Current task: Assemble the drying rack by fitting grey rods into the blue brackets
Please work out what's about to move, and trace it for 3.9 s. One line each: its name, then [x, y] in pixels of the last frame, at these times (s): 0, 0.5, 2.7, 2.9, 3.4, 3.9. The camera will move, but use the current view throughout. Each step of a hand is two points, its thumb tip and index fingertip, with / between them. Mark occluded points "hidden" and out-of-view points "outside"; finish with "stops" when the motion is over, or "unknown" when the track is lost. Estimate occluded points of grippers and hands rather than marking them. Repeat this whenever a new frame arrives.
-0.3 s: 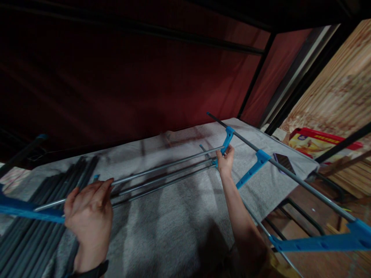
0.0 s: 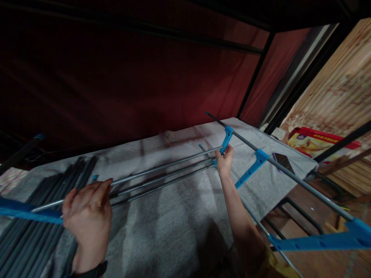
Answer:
drying rack frame with blue brackets: [224, 151] [224, 151] [165, 174] [163, 175] [163, 178] [162, 179]
left hand: [110, 190]/[112, 180] [111, 190]/[113, 180] [76, 217]/[74, 207] [154, 196]/[158, 188] [158, 193]/[161, 187] [158, 192]/[161, 187]
right hand: [217, 150]/[225, 144] [218, 151]/[224, 144] [218, 159]/[216, 156] [217, 165]/[214, 161] [216, 167]/[212, 164] [217, 167]/[213, 165]

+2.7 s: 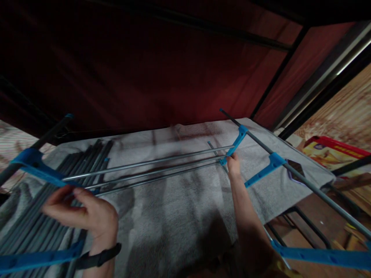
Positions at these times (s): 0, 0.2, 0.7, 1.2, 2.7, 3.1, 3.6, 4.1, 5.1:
left hand: [98, 190]/[96, 181] [163, 184]/[167, 177] [166, 182]/[169, 177] [166, 181]/[169, 177] [167, 184]/[167, 179] [164, 184]/[162, 182] [164, 184]/[162, 182] [158, 182]/[159, 180] [74, 184]/[84, 182]
right hand: [228, 157]/[226, 154] [225, 163]/[223, 159] [224, 165]/[220, 161] [225, 165]/[221, 162] [224, 162]/[224, 165] [224, 161]/[225, 166] [224, 162]/[225, 165] [223, 163]/[224, 163] [228, 162]/[227, 160]

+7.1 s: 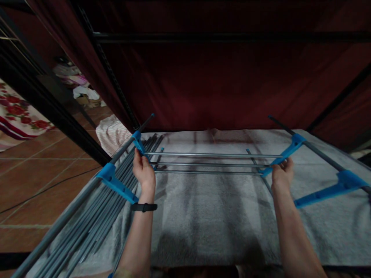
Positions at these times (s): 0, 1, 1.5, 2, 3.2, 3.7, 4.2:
left hand: [146, 158]/[138, 148] [157, 165]/[140, 155] [160, 169]/[148, 158] [167, 192]/[162, 179] [127, 207]/[124, 201] unknown
right hand: [272, 166]/[282, 156] [267, 167]/[276, 160] [264, 164]/[277, 158] [259, 175]/[273, 168] [230, 209]/[228, 196] stops

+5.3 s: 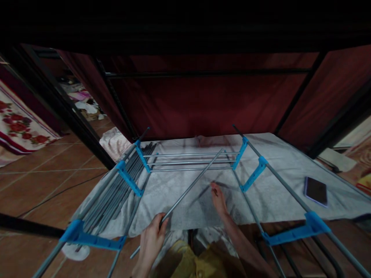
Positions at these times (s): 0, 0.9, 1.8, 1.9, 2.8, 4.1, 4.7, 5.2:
grey metal rod: [184, 194] [189, 198] [193, 202] [195, 201] [196, 201] [190, 199] [185, 197] [169, 194]
left hand: [166, 219]/[167, 217] [165, 210]/[173, 204] [167, 209]/[174, 204] [169, 208]/[176, 204] [159, 206]/[156, 202] [171, 198]/[171, 201] [183, 196]/[183, 194] [195, 198]/[194, 195]
right hand: [212, 189]/[210, 185] [224, 192]/[225, 193] [228, 201]/[228, 199] [229, 201]/[229, 200] [232, 198]/[232, 198] [232, 200]/[233, 199] [230, 200]/[231, 201] [220, 201]/[220, 203]

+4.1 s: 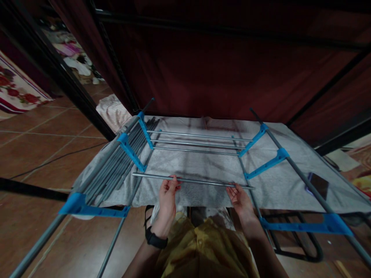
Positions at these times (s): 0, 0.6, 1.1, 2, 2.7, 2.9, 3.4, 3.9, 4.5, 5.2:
grey metal rod: [194, 181] [190, 178] [174, 173] [163, 168] [165, 169] [164, 169] [161, 168] [153, 162] [147, 151] [164, 111]
left hand: [176, 178]/[176, 181] [191, 179]/[189, 176] [204, 182]/[202, 178] [192, 178]/[190, 173] [191, 177]/[188, 173] [190, 177]/[187, 172] [191, 178]/[188, 173] [194, 180]/[190, 175] [195, 182]/[191, 175] [199, 190]/[198, 183]
right hand: [235, 186]/[236, 184] [233, 185]/[234, 186] [224, 185]/[225, 187] [225, 189]/[227, 189] [227, 189]/[229, 191] [227, 190]/[228, 189] [225, 190]/[225, 192] [217, 192]/[218, 194] [210, 193]/[208, 198] [201, 196]/[196, 204]

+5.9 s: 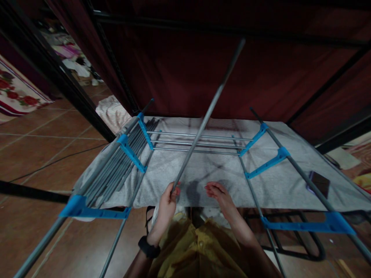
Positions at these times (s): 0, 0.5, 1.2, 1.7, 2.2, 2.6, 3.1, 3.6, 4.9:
grey metal rod: [205, 121] [202, 157] [194, 186] [191, 186] [188, 185] [186, 183] [184, 179] [185, 178] [184, 181]
left hand: [178, 190]/[180, 186] [163, 201]/[167, 191] [155, 207]/[164, 196] [152, 200]/[159, 192] [148, 194]/[151, 187] [146, 188]/[147, 182] [144, 181]/[140, 176] [150, 176]/[146, 176] [156, 182]/[154, 182]
right hand: [211, 186]/[209, 187] [217, 178]/[216, 175] [221, 175]/[220, 174] [220, 180]/[220, 180] [227, 182]/[227, 181] [231, 182]/[231, 181] [231, 180]/[231, 180] [231, 179]/[230, 181] [234, 178]/[232, 178]

